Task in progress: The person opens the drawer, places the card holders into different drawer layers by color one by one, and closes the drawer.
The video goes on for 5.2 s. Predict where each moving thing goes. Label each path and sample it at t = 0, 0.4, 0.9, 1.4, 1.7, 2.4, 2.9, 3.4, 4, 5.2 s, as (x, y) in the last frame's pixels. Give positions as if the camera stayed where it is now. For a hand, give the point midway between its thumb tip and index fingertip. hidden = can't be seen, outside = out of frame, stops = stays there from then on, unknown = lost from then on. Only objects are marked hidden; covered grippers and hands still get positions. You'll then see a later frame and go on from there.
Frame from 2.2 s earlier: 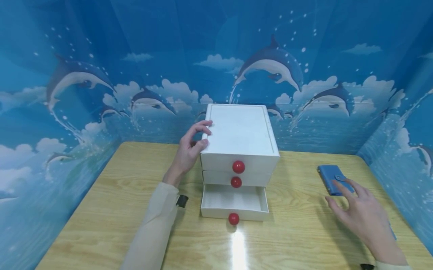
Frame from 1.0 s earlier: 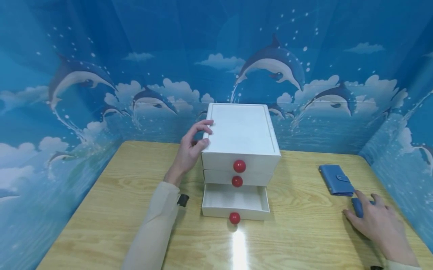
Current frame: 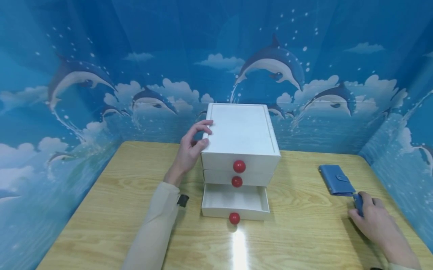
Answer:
blue card holder: (361, 207) (358, 205) (354, 204) (349, 197) (343, 195) (322, 193) (314, 192) (307, 193) (296, 195) (272, 198)
right hand: (357, 200) (355, 201) (351, 204) (344, 195) (344, 194) (326, 195) (318, 197) (312, 198) (299, 202) (271, 210)

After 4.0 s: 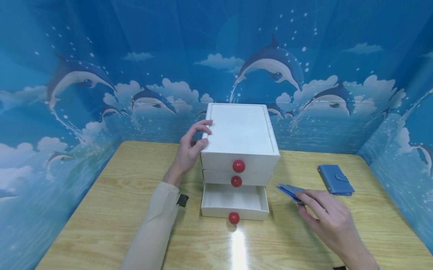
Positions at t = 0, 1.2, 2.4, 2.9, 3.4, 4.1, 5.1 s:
blue card holder: (295, 194) (272, 197) (242, 195) stops
right hand: (298, 202) (271, 209) (242, 204) (241, 203) (244, 206) (251, 205) (269, 198)

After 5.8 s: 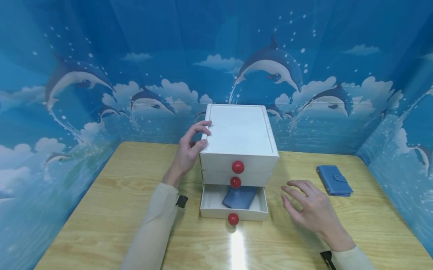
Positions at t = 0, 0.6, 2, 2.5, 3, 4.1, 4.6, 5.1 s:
right hand: (283, 193) (295, 188) (317, 180) (324, 181) (327, 182) (336, 185) (336, 183) (340, 183)

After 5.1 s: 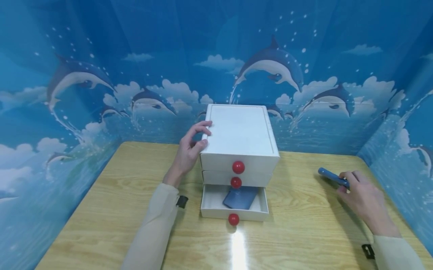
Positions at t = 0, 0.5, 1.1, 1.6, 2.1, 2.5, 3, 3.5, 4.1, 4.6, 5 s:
blue card holder with snap strap: (334, 178) (332, 181) (327, 185) (318, 188) (310, 191) (303, 193) (293, 196) (284, 198) (271, 199) (258, 199) (248, 199)
right hand: (342, 183) (342, 186) (339, 190) (331, 194) (325, 197) (319, 200) (309, 203) (299, 205) (284, 208) (268, 211) (258, 211)

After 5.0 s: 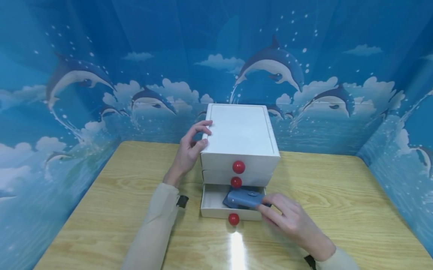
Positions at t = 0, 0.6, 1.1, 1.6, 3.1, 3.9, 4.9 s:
blue card holder with snap strap: (248, 199) (241, 195) (239, 194) (241, 197) (241, 193) stops
right hand: (259, 211) (250, 207) (247, 207) (246, 208) (235, 229) (234, 227) (233, 217)

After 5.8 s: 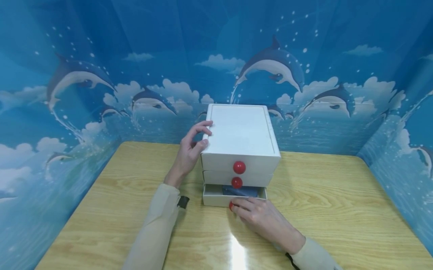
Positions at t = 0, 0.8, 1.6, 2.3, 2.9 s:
right hand: (234, 213) (233, 212) (233, 210) (234, 206) (234, 204)

